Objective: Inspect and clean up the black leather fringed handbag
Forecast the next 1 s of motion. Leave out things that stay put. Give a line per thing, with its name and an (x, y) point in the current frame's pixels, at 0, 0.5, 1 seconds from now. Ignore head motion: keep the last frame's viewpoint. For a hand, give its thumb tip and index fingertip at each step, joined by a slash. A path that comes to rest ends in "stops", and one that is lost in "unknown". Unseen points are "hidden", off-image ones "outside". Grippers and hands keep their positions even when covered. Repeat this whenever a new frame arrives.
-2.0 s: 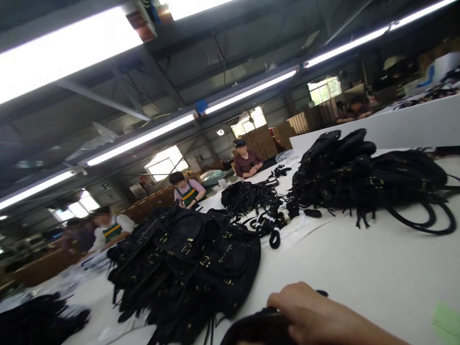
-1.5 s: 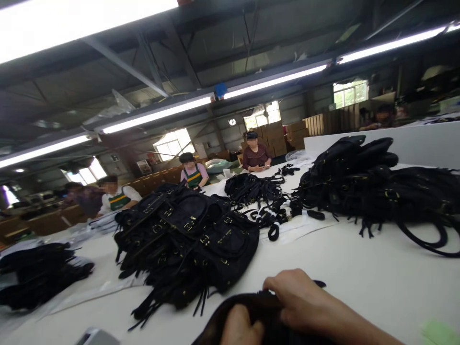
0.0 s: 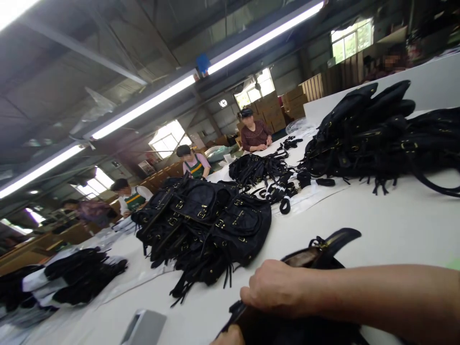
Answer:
black leather fringed handbag: (302, 316) (295, 279) (298, 303)
right hand: (258, 304)/(253, 299) (255, 328)/(248, 335) outside/(252, 325)

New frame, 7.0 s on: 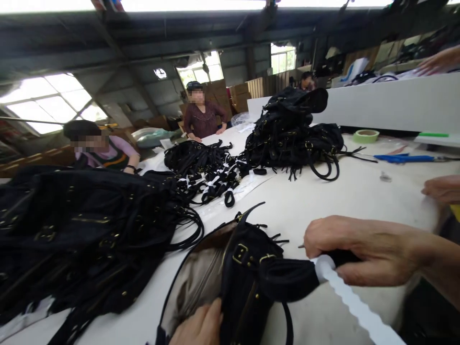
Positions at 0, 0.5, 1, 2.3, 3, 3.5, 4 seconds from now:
black leather fringed handbag: hidden hidden (253, 294) (244, 311) (240, 321) (223, 322) (206, 334)
rolled black strap with white wrap: (309, 273) (237, 320) (235, 301) (210, 303) (205, 326) hidden hidden
right hand: (335, 280)/(323, 277) (239, 312)/(241, 304) (218, 304)/(226, 311) (236, 288)/(229, 284) (207, 307)/(206, 302) outside outside

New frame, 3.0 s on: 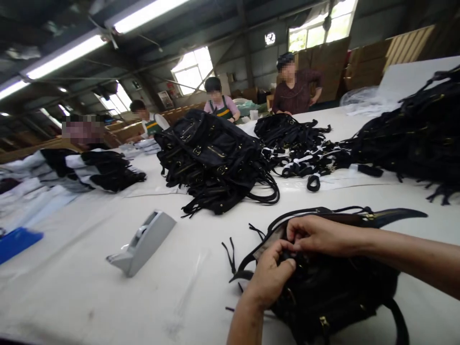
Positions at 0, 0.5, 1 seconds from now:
black leather fringed handbag: (327, 278) (300, 267) (283, 263)
left hand: (295, 263)/(299, 250) (288, 261)/(292, 262) (285, 268)/(282, 237)
right hand: (295, 246)/(293, 244) (226, 247)/(232, 246) (206, 253)/(205, 254)

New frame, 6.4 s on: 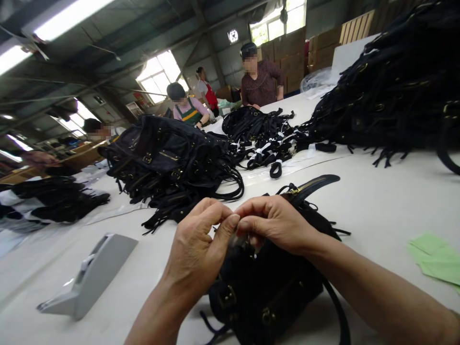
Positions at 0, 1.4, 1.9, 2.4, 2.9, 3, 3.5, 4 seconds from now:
black leather fringed handbag: (267, 276) hidden (277, 253) (268, 251) (266, 263) (267, 262) (265, 265) (270, 261)
thin clear plastic tag loop: (234, 220) hidden hidden hidden hidden (224, 235) hidden hidden

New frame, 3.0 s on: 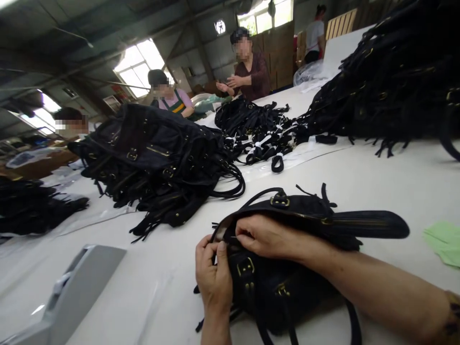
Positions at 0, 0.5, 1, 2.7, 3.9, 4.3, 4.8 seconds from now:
black leather fringed handbag: (284, 266) (282, 270) (286, 265) (292, 260) (280, 272) (280, 271) (287, 260)
left hand: (221, 245)/(225, 251) (220, 246)/(222, 250) (235, 254)/(229, 249) (233, 249)/(227, 255) (232, 270)/(234, 272) (228, 269)/(232, 270) (222, 266)/(232, 266)
right hand: (240, 240)/(239, 244) (239, 241)/(245, 244) (260, 212)/(260, 216) (254, 242)/(249, 246) (239, 259)/(242, 259) (234, 261)/(232, 262) (240, 258)/(236, 262)

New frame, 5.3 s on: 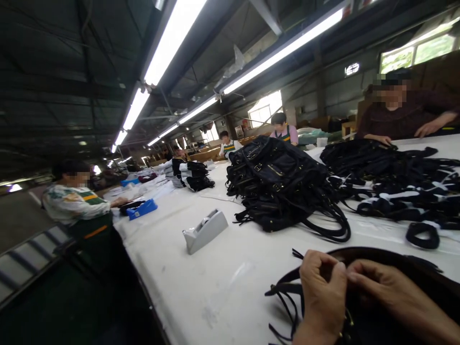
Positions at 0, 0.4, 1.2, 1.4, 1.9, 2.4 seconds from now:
black leather fringed handbag: (381, 307) (367, 305) (397, 344) outside outside outside
left hand: (340, 265)/(339, 269) (327, 261)/(325, 266) (334, 271)/(340, 274) (335, 271)/(340, 275) (334, 273)/(340, 280) (335, 274)/(333, 273)
right hand: (342, 274)/(349, 286) (337, 276)/(336, 279) (342, 262)/(343, 273) (342, 264)/(342, 273) (339, 269)/(341, 275) (341, 270)/(337, 273)

